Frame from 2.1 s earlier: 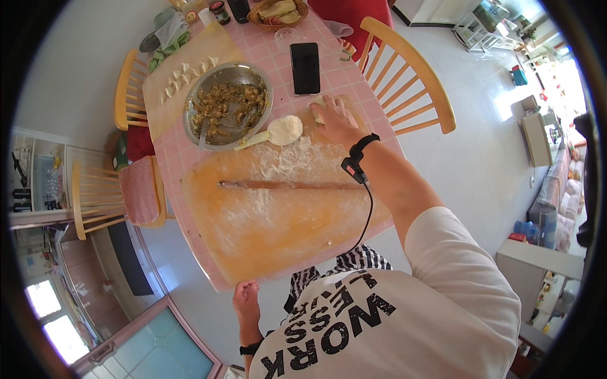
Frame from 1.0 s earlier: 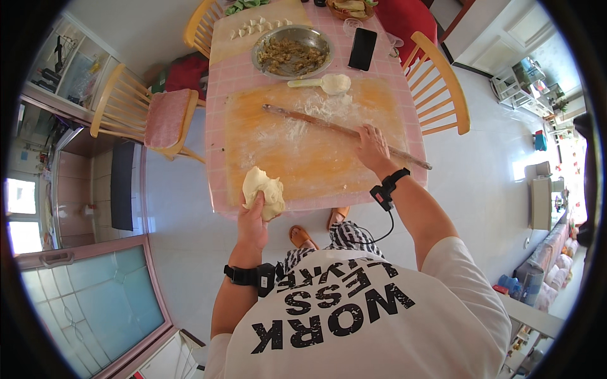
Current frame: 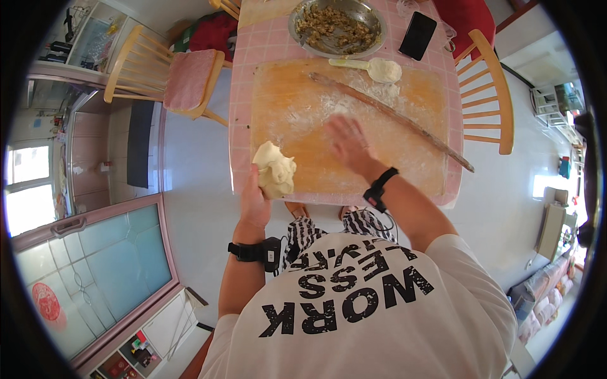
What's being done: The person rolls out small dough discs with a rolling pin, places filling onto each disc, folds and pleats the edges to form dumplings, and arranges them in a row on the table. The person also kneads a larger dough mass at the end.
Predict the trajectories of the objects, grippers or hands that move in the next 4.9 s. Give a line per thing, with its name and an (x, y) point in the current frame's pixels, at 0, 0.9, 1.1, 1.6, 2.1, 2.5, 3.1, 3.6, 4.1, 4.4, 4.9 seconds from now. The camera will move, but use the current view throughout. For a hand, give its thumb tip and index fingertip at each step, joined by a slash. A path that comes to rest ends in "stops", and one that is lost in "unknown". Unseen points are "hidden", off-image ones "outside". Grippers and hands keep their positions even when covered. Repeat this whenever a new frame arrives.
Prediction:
pale dough lump: (274, 170) (302, 163) (296, 169) (299, 166) (302, 163) (304, 160) hidden hidden hidden (291, 168) (292, 167)
left hand: (252, 164)/(268, 155) (301, 134)/(299, 134) (298, 138)/(299, 141) (305, 140)/(302, 140) (302, 161)/(302, 159) (303, 136)/(300, 139) (305, 148)/(303, 148) (308, 166)/(306, 163) (306, 163)/(306, 163) (306, 146)/(304, 149) (308, 158)/(304, 159)
right hand: (325, 152)/(318, 130) (304, 131)/(308, 134) (302, 148)/(304, 150) (308, 132)/(307, 129) (306, 155)/(305, 151) (306, 133)/(305, 129) (306, 142)/(306, 139) (310, 160)/(309, 156) (311, 162)/(309, 156) (311, 142)/(310, 139) (314, 149)/(312, 147)

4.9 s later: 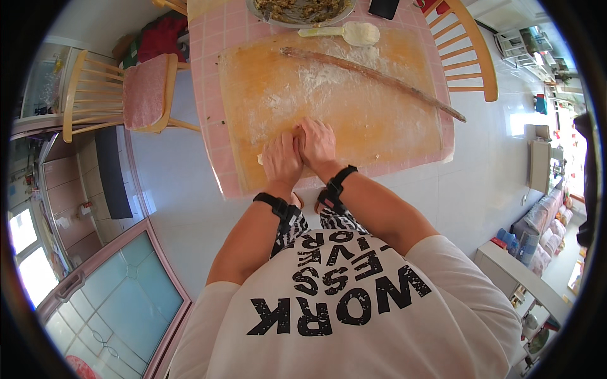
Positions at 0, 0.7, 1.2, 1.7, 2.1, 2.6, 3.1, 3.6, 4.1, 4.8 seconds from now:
pale dough lump: (282, 155) (283, 159) (297, 147) (298, 159) (296, 160) (301, 146) (303, 150) hidden hidden (303, 135)
left hand: (296, 141)/(291, 143) (303, 132)/(300, 131) (275, 113)/(285, 118) (298, 124)/(295, 122) (293, 119)/(293, 121) (293, 109)/(291, 114) (296, 113)/(295, 119) (303, 127)/(301, 129) (305, 133)/(303, 134) (295, 123)/(293, 122)
right hand: (301, 130)/(298, 128) (308, 125)/(306, 118) (307, 128)/(299, 122) (299, 123)/(299, 117) (295, 130)/(291, 119) (297, 109)/(296, 105) (303, 111)/(301, 109) (310, 119)/(308, 115) (313, 126)/(312, 123) (310, 115)/(309, 111)

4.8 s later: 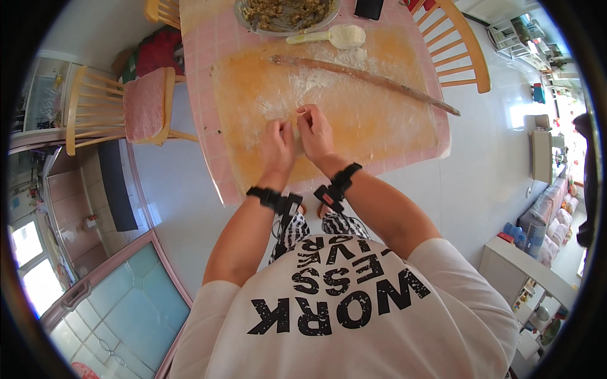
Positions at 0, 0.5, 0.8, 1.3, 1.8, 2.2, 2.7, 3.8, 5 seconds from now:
pale dough lump: (297, 139) (285, 145) (287, 148) hidden hidden hidden hidden (288, 154) (290, 144)
left hand: (288, 128)/(286, 128) (291, 157)/(282, 145) (276, 124)/(274, 124) (291, 126)/(290, 124) (296, 129)/(295, 127) (291, 137)/(292, 138) (288, 138)/(290, 139) (321, 149)/(322, 128) (274, 147)/(272, 140)
right hand: (302, 119)/(302, 116) (287, 125)/(292, 122) (281, 125)/(285, 124) (294, 120)/(293, 118) (301, 124)/(298, 121) (299, 135)/(297, 130) (299, 134)/(296, 129) (315, 139)/(311, 132) (323, 162)/(321, 160)

